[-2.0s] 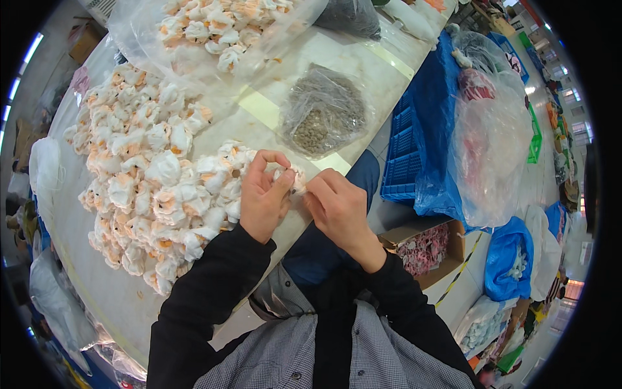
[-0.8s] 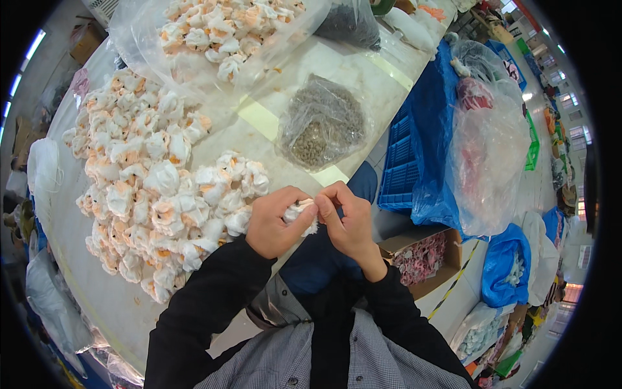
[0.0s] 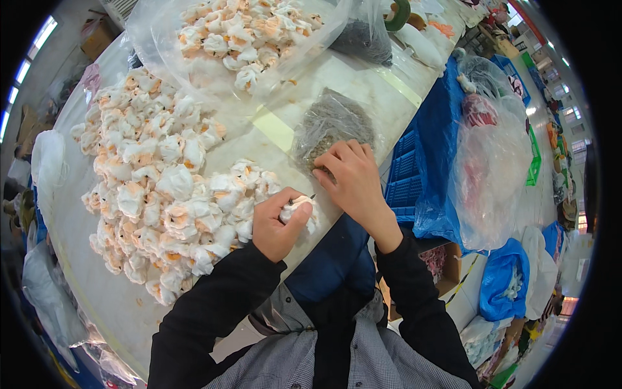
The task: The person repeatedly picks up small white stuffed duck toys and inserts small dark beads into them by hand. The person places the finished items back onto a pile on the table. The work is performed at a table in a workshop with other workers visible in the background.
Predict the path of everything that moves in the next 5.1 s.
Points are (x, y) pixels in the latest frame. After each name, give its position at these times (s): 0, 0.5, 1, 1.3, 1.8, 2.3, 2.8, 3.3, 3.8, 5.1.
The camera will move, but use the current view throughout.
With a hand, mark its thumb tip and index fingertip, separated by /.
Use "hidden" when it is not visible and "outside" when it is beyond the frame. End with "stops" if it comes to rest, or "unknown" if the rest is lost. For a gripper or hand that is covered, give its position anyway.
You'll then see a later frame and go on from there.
small white and orange plush duck: (299, 211) (299, 215) (298, 214) (299, 213) (305, 219) (306, 222) (292, 221) (302, 229) (311, 223) hidden
left hand: (308, 208)/(306, 208) (306, 209)/(304, 208) (305, 207)/(303, 207) (303, 208)/(303, 209) (311, 213)/(308, 210) (312, 218)/(310, 213) (294, 211)/(288, 211) (317, 223)/(312, 214) (320, 226)/(315, 207) (330, 222)/(328, 215)
right hand: (320, 172)/(320, 165) (324, 165)/(327, 161) (326, 181)/(319, 178) (322, 200)/(313, 196) (322, 209)/(323, 204) (320, 214)/(324, 212) (308, 213)/(314, 209) (313, 220)/(319, 218) (333, 228)/(338, 224) (229, 140)/(234, 130)

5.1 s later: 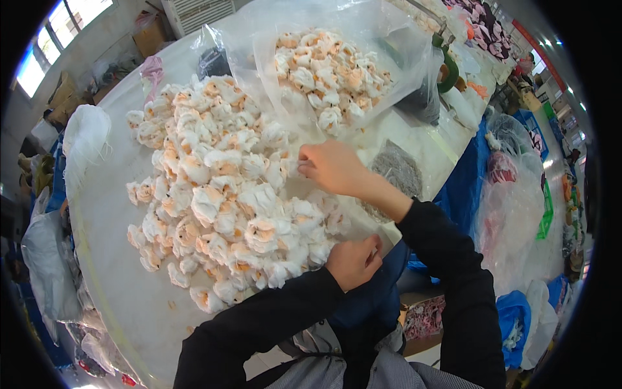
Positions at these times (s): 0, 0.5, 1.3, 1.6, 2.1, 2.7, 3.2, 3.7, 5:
small white and orange plush duck: (293, 167) (392, 226) (376, 236) (376, 239) (373, 243) (369, 240) (368, 250) (359, 241) (362, 243)
left hand: (376, 255)/(376, 249) (373, 240)/(363, 209) (371, 236)/(366, 211) (373, 251)/(373, 224) (375, 255)/(379, 236) (370, 249)/(376, 231) (375, 252)/(378, 241) (367, 241)/(366, 234) (368, 245)/(369, 236)
right hand: (302, 170)/(307, 162) (387, 215)/(387, 216) (386, 238)/(382, 227) (387, 234)/(385, 226) (384, 236)/(381, 230) (380, 243)/(385, 240) (382, 246)/(384, 246) (381, 208)/(385, 205) (387, 233)/(380, 231)

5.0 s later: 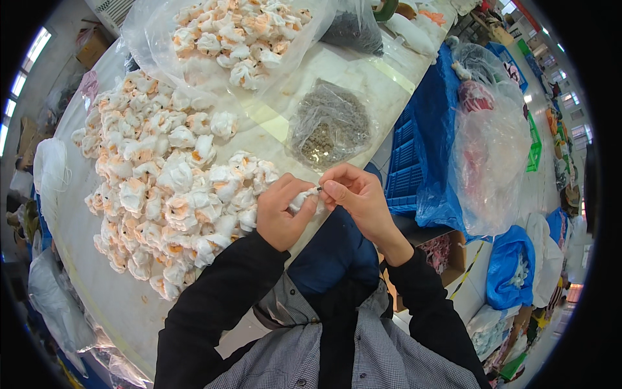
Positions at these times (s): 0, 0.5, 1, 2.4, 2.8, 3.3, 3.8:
small white and orange plush duck: (304, 199) (307, 203) (308, 204) (311, 180) (310, 184) (315, 183) (314, 189)
left hand: (312, 200)/(311, 190) (314, 202)/(313, 192) (315, 201)/(314, 197) (309, 195)/(309, 177) (306, 196)/(303, 179) (309, 199)/(304, 189) (314, 203)/(310, 191)
right hand: (328, 184)/(321, 183) (327, 196)/(328, 191) (325, 198)/(328, 195) (329, 188)/(329, 182) (321, 192)/(324, 180) (328, 193)/(330, 187) (330, 190)/(328, 180)

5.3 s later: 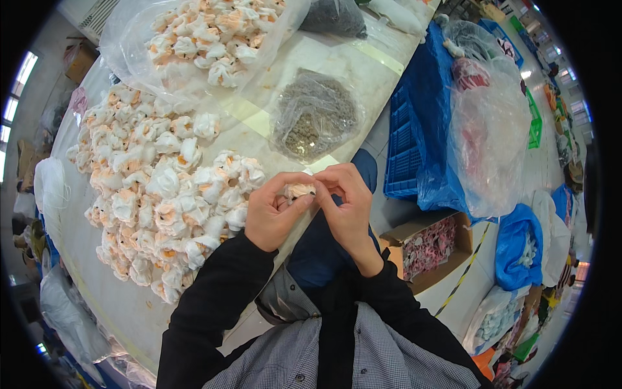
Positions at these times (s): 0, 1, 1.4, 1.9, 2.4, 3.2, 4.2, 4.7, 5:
small white and orange plush duck: (298, 192) (296, 194) (293, 190) (295, 191) (293, 192) (293, 193) (298, 165) hidden hidden
small white and orange plush duck: (205, 125) (205, 125) (205, 125) (205, 125) (205, 125) (205, 125) (205, 125) (210, 123) (248, 125)
left hand: (306, 200)/(306, 179) (304, 195)/(304, 185) (297, 192)/(298, 182) (300, 192)/(300, 184) (299, 193)/(299, 184) (298, 194)/(299, 186) (305, 193)/(293, 160) (317, 194)/(314, 187) (312, 190)/(307, 177)
right hand: (315, 183)/(318, 179) (308, 189)/(313, 186) (311, 166)/(313, 162) (308, 135)/(306, 132) (308, 184)/(305, 182) (306, 190)/(306, 186) (312, 154)/(313, 149) (223, 135)/(215, 119) (252, 134)/(256, 124)

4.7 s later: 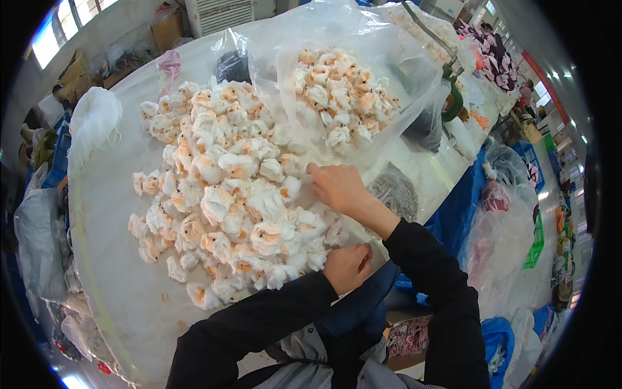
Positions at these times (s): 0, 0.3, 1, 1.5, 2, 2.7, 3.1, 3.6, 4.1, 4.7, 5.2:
small white and orange plush duck: (307, 171) (350, 193) (360, 244) (367, 252) (368, 253) (372, 250) (374, 251) (363, 242) (369, 242) (353, 256) (353, 259)
left hand: (368, 263)/(367, 257) (368, 259)/(368, 248) (358, 257)/(355, 230) (359, 260)/(357, 234) (363, 260)/(363, 235) (368, 256)/(368, 240) (369, 262)/(371, 243) (356, 255)/(362, 238) (364, 257)/(375, 245) (360, 255)/(357, 251) (361, 260)/(357, 257)
right hand: (313, 187)/(312, 170) (352, 202)/(354, 195) (368, 253)/(369, 246) (368, 253)/(372, 245) (369, 256)/(377, 249) (375, 248)/(378, 246) (380, 245)/(381, 243) (365, 255)/(372, 255) (371, 254)/(374, 255) (382, 230)/(386, 228) (374, 219)/(377, 216)

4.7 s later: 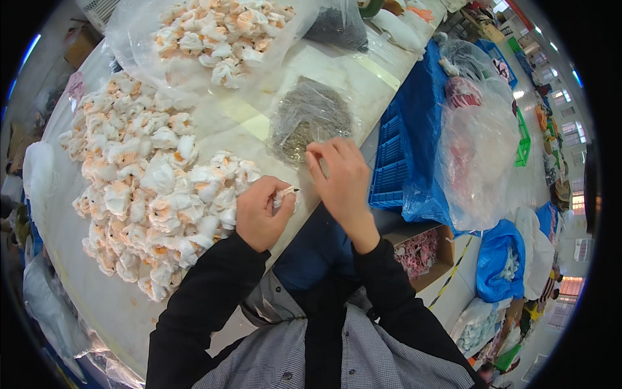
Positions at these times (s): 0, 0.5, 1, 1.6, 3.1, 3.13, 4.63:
left hand: (291, 195)/(287, 191) (295, 200)/(289, 198) (292, 201)/(288, 199) (295, 206)/(293, 204) (298, 202)/(293, 190) (298, 202)/(292, 186) (289, 196)/(289, 179)
right hand: (309, 158)/(313, 154) (302, 146)/(304, 141) (309, 183)/(307, 182) (307, 199)/(308, 193) (305, 196)/(309, 192) (307, 194)/(311, 190) (298, 196)/(305, 190)

